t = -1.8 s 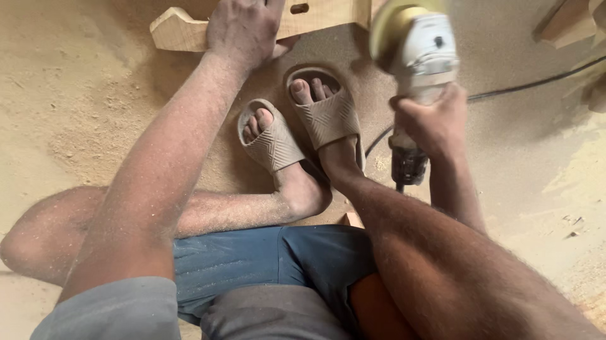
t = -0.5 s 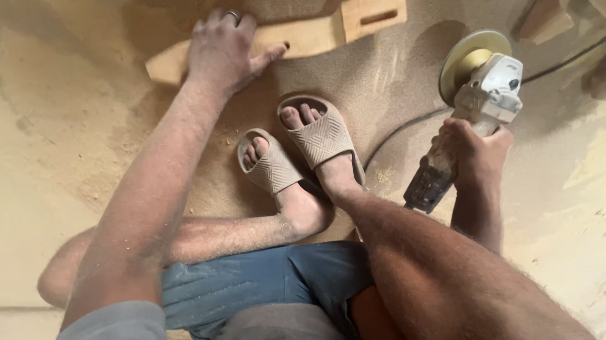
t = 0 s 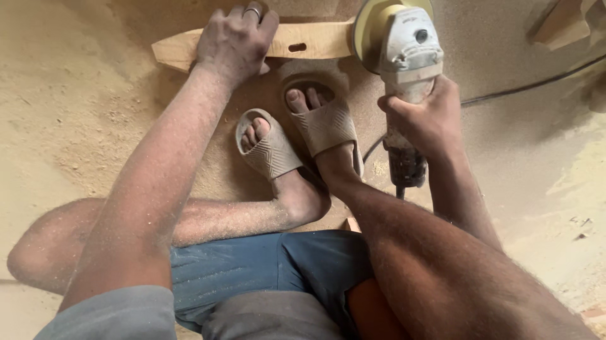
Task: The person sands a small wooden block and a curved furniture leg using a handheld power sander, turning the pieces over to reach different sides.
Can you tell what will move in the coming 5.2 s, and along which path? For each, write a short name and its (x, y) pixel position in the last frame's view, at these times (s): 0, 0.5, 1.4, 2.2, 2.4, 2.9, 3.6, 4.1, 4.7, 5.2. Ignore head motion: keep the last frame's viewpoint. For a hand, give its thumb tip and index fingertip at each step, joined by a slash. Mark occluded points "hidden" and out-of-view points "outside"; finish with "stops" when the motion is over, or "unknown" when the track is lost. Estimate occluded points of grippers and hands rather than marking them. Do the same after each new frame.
curved wooden furniture leg with slots: (280, 42) (283, 37) (292, 34) (289, 31) (290, 33) (287, 32) (294, 33) (290, 40) (452, 90) outside
handheld power sander with yellow disc: (409, 83) (442, 92) (398, 103) (423, 84) (442, 85) (448, 84) (476, 123) (475, 139) (474, 142) (458, 132)
left hand: (253, 32)/(261, 19) (252, 24)/(258, 19) (256, 36)/(258, 17) (253, 47)/(258, 12) (250, 41)/(258, 12) (245, 39)/(257, 11) (258, 58)/(261, 11) (196, 62)/(176, 22) (411, 138)/(381, 59) outside
right hand: (392, 103)/(400, 89) (420, 102)/(431, 92) (379, 129)/(391, 113) (397, 105)/(411, 91) (412, 98)/(429, 90) (416, 95)/(432, 89) (460, 117)/(473, 116) (457, 141)/(468, 140) (453, 148)/(457, 140) (444, 146)/(442, 128)

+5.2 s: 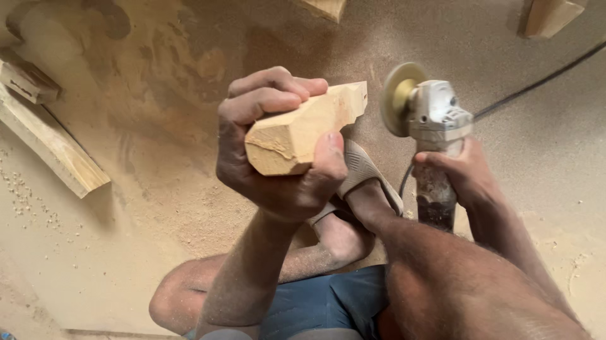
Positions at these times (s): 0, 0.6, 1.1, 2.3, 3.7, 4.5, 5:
curved wooden furniture leg with slots: (317, 118) (311, 102) (308, 109) (264, 120) (297, 116) (310, 120) (274, 115)
handheld power sander with yellow disc: (436, 140) (419, 135) (413, 124) (418, 127) (412, 121) (407, 112) (481, 144)
left hand: (327, 133)/(282, 97) (298, 112)/(264, 85) (298, 126)/(260, 94) (163, 152)/(275, 96) (189, 143)/(285, 96) (207, 145)/(307, 98) (284, 98)/(302, 64)
right hand: (420, 158)/(426, 140) (399, 158)/(415, 139) (394, 147)/(408, 128) (403, 147)/(411, 129) (392, 141)/(406, 125) (388, 132)/(400, 114) (451, 158)/(473, 145)

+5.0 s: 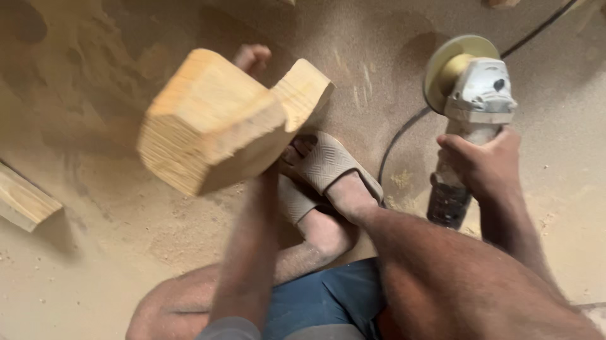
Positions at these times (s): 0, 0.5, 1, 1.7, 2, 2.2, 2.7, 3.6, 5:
curved wooden furniture leg with slots: (251, 118) (283, 51) (332, 15) (352, 46) (380, 21) (374, 25) (388, 20) (308, 81) (337, 50)
handheld power sander with yellow disc: (471, 123) (493, 112) (502, 95) (438, 97) (371, 95) (356, 92) (363, 82) (363, 93) (402, 84)
left hand: (261, 98)/(275, 55) (290, 52)/(295, 60) (319, 72)/(296, 58) (288, 110)/(269, 80) (288, 110)/(281, 85) stops
right hand: (442, 141)/(461, 125) (471, 127)/(484, 113) (481, 112)/(493, 101) (420, 125)/(430, 107) (363, 121)/(370, 103) (347, 117)/(352, 98) (350, 106)/(360, 84) (350, 116)/(359, 92) (387, 111)/(404, 84)

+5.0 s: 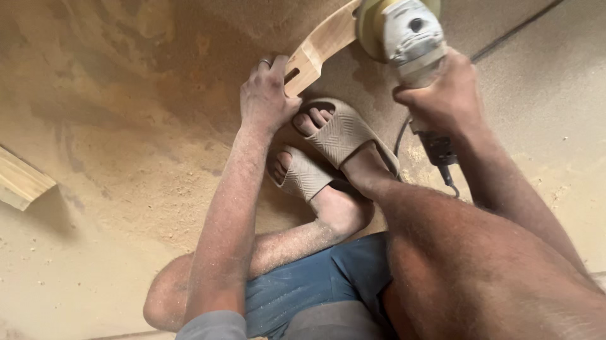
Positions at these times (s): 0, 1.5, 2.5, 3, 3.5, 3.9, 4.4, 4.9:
curved wooden furniture leg with slots: (346, 24) (352, 21) (348, 20) (347, 20) (321, 42) (376, 4) (304, 59) (349, 19)
handheld power sander with yellow disc: (417, 64) (446, 61) (440, 45) (464, 38) (387, 59) (353, 66) (364, 65) (457, 41)
left hand: (288, 91)/(284, 61) (280, 99)/(274, 67) stops
right hand: (399, 95)/(418, 64) (429, 90)/(445, 64) (414, 76)/(433, 52) (435, 73)/(455, 52) (376, 93)/(391, 67) (346, 97)/(359, 60) (356, 93)/(376, 57) (422, 54)/(452, 30)

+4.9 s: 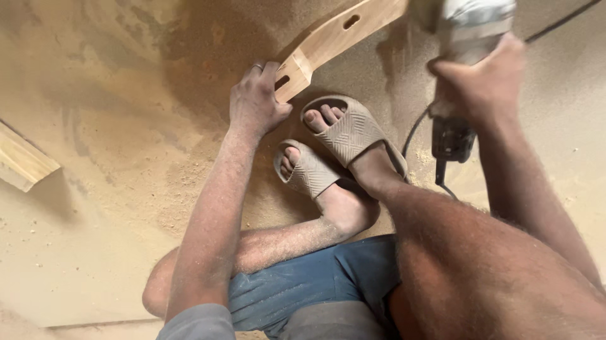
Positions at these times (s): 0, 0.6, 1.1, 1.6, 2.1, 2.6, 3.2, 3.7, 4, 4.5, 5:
curved wooden furniture leg with slots: (358, 21) (352, 23) (338, 29) (308, 53) (358, 12) (310, 39) (332, 33) (329, 34) stops
handheld power sander with yellow disc: (469, 49) (461, 53) (415, 71) (369, 74) (503, 44) (372, 79) (461, 54) (459, 65) (489, 48) (484, 54) (482, 47)
left hand: (282, 99)/(276, 70) (280, 102)/(275, 68) (286, 94)/(278, 65) (286, 92)/(279, 62) (283, 95)/(275, 65) (251, 96)/(249, 75) (251, 98)/(248, 78) stops
right hand: (431, 61)/(464, 38) (440, 85)/(459, 60) (398, 99)/(417, 75) (364, 105)/(382, 69) (471, 56)/(500, 39) (380, 114)/(395, 78) (438, 87)/(454, 65) (444, 96)/(454, 66) (463, 67)/(475, 53) (461, 77)/(479, 53) (463, 72)/(475, 50)

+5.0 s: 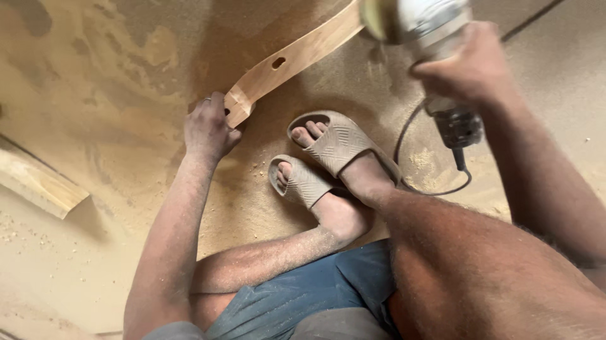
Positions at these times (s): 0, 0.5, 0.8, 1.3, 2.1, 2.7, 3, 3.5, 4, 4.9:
curved wooden furniture leg with slots: (294, 57) (286, 60) (293, 54) (289, 51) (292, 42) (300, 29) (290, 26) (299, 8) (276, 53) (273, 61)
handheld power sander with yellow disc: (438, 45) (346, 89) (384, 60) (435, 39) (486, 17) (411, 62) (340, 84) (291, 95) (315, 69) (314, 79)
left hand: (230, 126)/(221, 105) (231, 127)/(222, 107) (230, 127)/(222, 107) (231, 124)/(222, 105) (249, 122)/(223, 105) (266, 116)/(238, 96) (248, 108)/(235, 83) (247, 101)/(239, 85) (244, 105)/(235, 86) (241, 107)/(236, 94)
right hand: (421, 74)/(434, 49) (355, 120)/(369, 91) (379, 102)/(392, 74) (411, 79)/(424, 50) (459, 32)/(491, 8) (399, 92)/(405, 73) (336, 115)/(342, 95) (286, 124)/(293, 99) (310, 98)/(315, 68) (310, 110)/(314, 81)

